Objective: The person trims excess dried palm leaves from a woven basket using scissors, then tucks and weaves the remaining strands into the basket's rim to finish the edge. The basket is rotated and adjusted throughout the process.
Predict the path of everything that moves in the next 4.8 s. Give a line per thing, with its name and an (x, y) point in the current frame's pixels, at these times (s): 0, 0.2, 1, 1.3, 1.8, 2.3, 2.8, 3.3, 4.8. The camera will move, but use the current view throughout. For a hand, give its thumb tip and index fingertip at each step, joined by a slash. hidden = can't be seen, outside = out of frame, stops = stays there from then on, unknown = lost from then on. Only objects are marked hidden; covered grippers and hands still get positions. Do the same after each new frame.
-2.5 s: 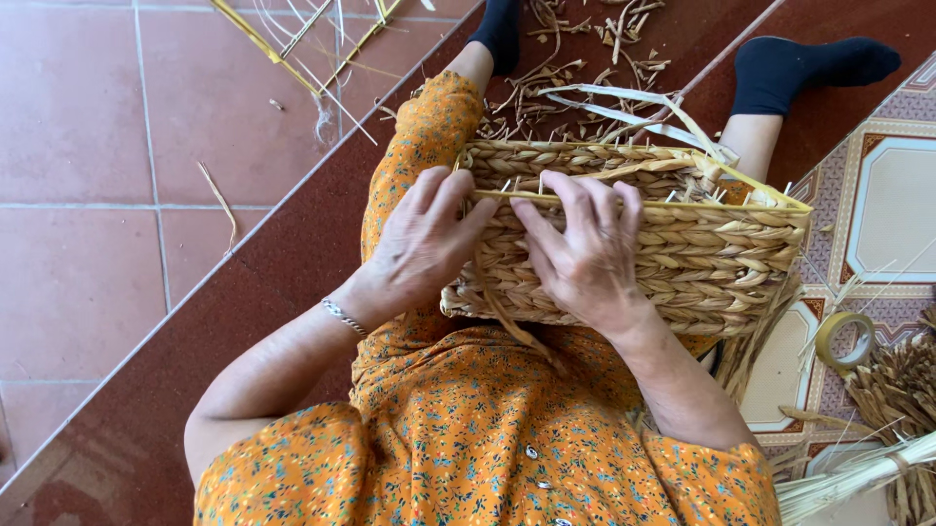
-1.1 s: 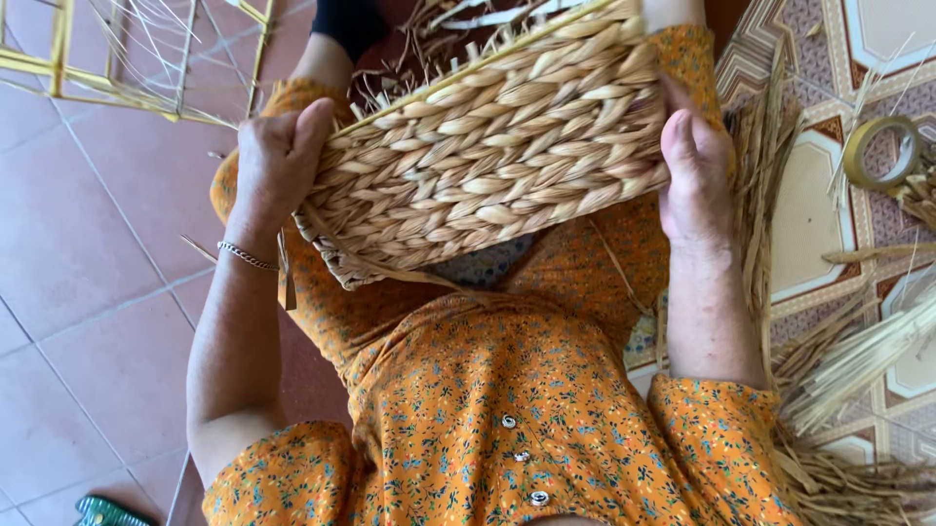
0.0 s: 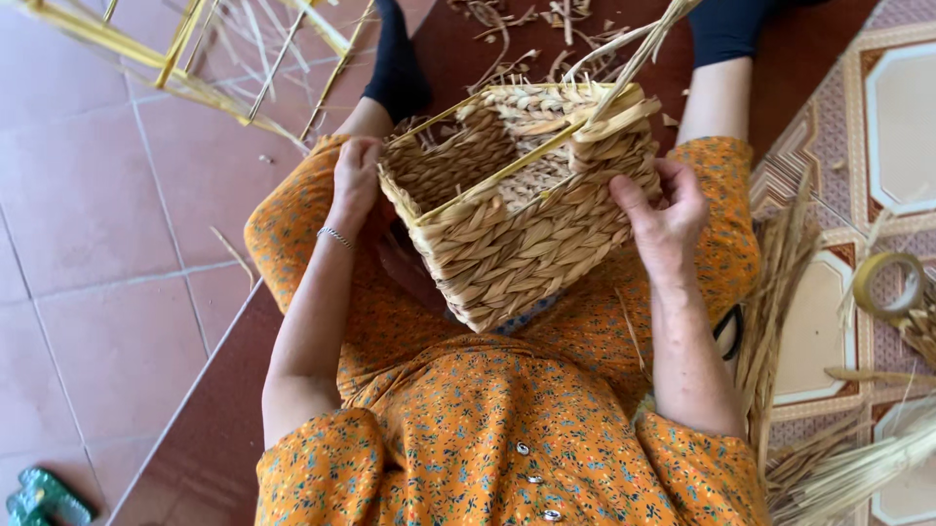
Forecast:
woven rectangular basket: (519, 197) (502, 194) (493, 188) (497, 182) (486, 185) (488, 186) (492, 190) (522, 161) (521, 179)
left hand: (376, 143)/(376, 141) (365, 154)/(360, 139) (416, 225)/(419, 191) (418, 224)/(414, 201) (412, 275)/(413, 229) (402, 251)/(387, 220) (437, 219)/(440, 207) (453, 170)/(456, 165) (420, 148)/(425, 156)
right hand: (618, 183)/(643, 165) (580, 191)/(617, 174) (528, 209)/(550, 177) (438, 245)/(430, 206) (439, 246)/(425, 227) (439, 254)/(428, 224) (445, 240)/(447, 208) (436, 287)/(465, 213) (614, 118)/(614, 116)

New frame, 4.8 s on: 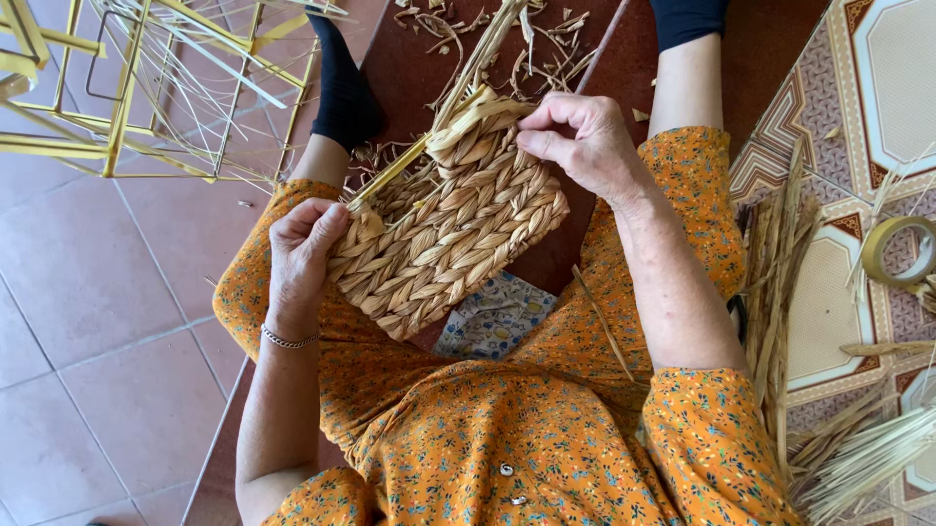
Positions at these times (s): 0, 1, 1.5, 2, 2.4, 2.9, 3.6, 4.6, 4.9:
woven rectangular basket: (446, 219) (443, 223) (446, 221) (436, 219) (455, 171) (490, 158) (513, 150) (500, 159) (514, 127)
left hand: (340, 211)/(348, 216) (341, 216)/(345, 219) (340, 216)/(346, 218) (341, 208)/(345, 203) (392, 159)/(429, 125) (382, 186)/(384, 165) (487, 200)/(482, 206) (500, 219)/(502, 205) (470, 143)/(486, 109)
right hand: (523, 141)/(523, 138) (536, 148)/(538, 158) (520, 134)/(529, 140) (517, 150)/(535, 127) (457, 302)/(490, 208) (581, 160)/(618, 99) (576, 163)/(619, 96) (587, 147)/(633, 84) (516, 239)/(549, 182)

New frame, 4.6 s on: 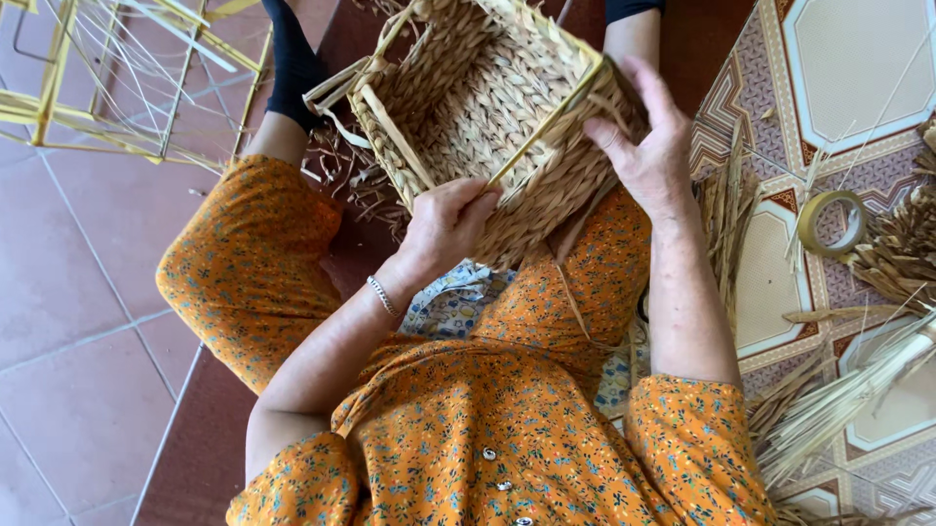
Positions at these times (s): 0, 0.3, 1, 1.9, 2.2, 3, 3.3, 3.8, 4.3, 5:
woven rectangular basket: (494, 129) (511, 93) (498, 85) (521, 75) (510, 84) (503, 82) (505, 86) (497, 89) (511, 78) (529, 115)
left hand: (493, 191)/(494, 178) (467, 106)/(480, 76) (375, 171)/(367, 148) (511, 168)/(514, 150) (509, 163)/(503, 156) (499, 164)/(507, 154) (498, 167)/(507, 157) (465, 169)/(462, 165) (323, 174)/(312, 157) (444, 220)/(438, 223)
right hand: (583, 118)/(629, 55) (510, 210)/(545, 150) (517, 189)/(550, 126) (500, 216)/(515, 168) (495, 217)/(504, 174) (501, 218)/(504, 167) (503, 221)/(505, 171) (491, 222)/(517, 150) (535, 157)/(587, 84) (675, 32)/outside

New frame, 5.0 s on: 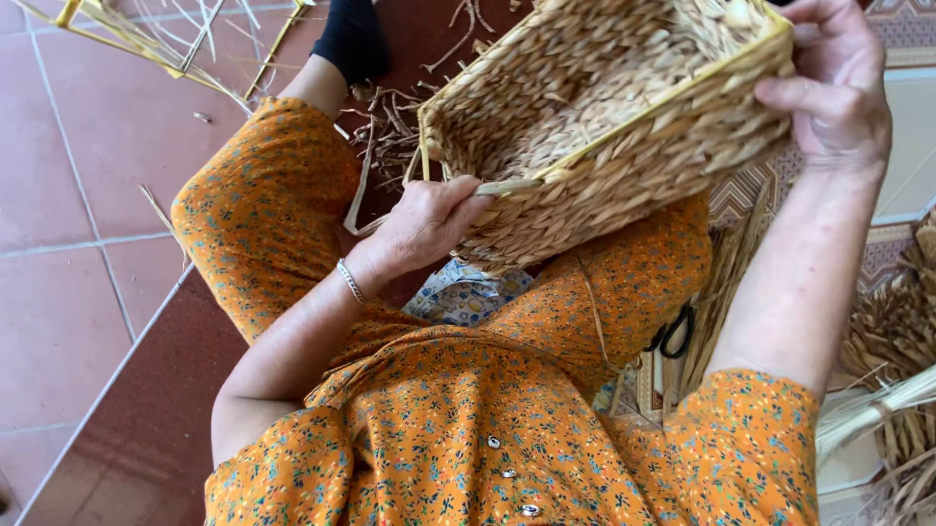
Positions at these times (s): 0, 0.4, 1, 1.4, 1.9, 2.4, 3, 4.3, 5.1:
woven rectangular basket: (600, 124) (565, 123) (562, 146) (554, 162) (545, 143) (560, 135) (553, 144) (542, 146) (557, 140)
long pale dried leaf strip: hidden hidden hidden (627, 230) (627, 230) (627, 230) (572, 234) (569, 181) (602, 262)
left hand: (488, 206)/(479, 207) (576, 302)/(583, 237) (486, 210)/(480, 205) (516, 210)/(518, 201) (534, 208)/(541, 173) (576, 209)/(580, 147) (541, 151)/(563, 137) (523, 213)/(520, 210) (554, 191)/(567, 168)
right hand: (759, 82)/(794, 24) (623, 145)/(714, 71) (656, 118)/(689, 39) (720, 74)/(716, 64) (649, 226)/(635, 233) (689, 319)/(647, 287) (568, 226)/(569, 220) (565, 201)/(557, 199) (592, 265)/(576, 284)

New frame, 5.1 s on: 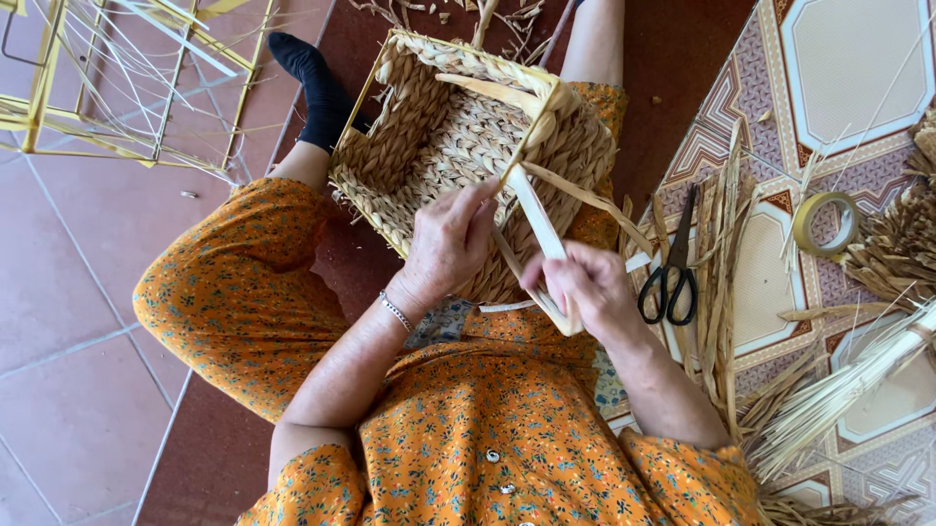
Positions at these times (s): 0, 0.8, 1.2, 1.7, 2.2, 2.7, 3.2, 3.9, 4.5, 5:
long pale dried leaf strip: (553, 263) (364, 246) (491, 226) (514, 318) (389, 219) (467, 212) (511, 251) (402, 268) (494, 215) (490, 255)
left hand: (494, 203)/(498, 178) (480, 215)/(476, 213) (422, 211)/(431, 216) (485, 262)/(465, 219) (444, 221)/(425, 228) (439, 221)/(427, 221) (481, 241)/(476, 224) (448, 217)/(430, 232) (448, 229)/(430, 230) (477, 249)/(463, 229)
right hand: (554, 262)/(546, 284) (506, 218)/(498, 188) (522, 259)/(534, 260) (510, 413)/(531, 392) (508, 220)/(492, 198) (508, 239)/(516, 235) (509, 282)/(533, 278) (483, 269)/(481, 273) (493, 237)/(503, 223) (489, 301)/(527, 292)

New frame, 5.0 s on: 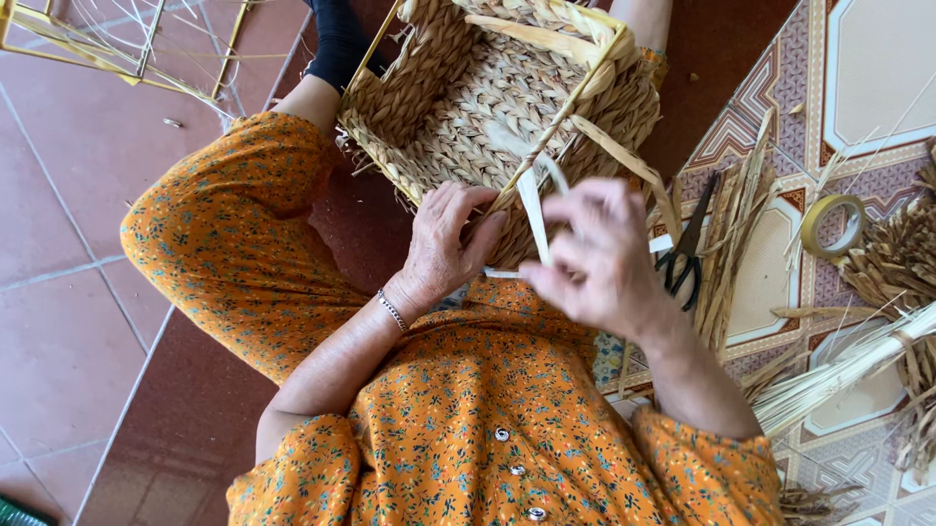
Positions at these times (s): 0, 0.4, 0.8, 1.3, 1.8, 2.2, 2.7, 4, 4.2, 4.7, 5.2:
long pale dried leaf strip: (538, 219) (444, 302) (491, 130) (523, 178) (559, 213) (563, 256) (343, 165) (479, 172) (479, 172) (496, 167) (487, 175)
left hand: (503, 214)/(492, 190) (505, 196)/(497, 174) (507, 175)/(495, 184) (518, 192)/(500, 140) (515, 176)/(504, 179) (518, 185)/(510, 171) (375, 175)/(392, 166) (481, 188)/(482, 174) (485, 190)/(489, 180) (498, 193)/(500, 181) (494, 192)/(497, 176)
right hand: (516, 271)/(557, 265) (446, 385)/(467, 360) (539, 192)/(530, 147) (527, 189)/(531, 176) (545, 232)/(574, 236) (558, 289)/(596, 302) (523, 223)/(535, 219) (510, 202)/(539, 192) (512, 203)/(540, 191) (515, 204)/(538, 195) (507, 212)/(522, 203)

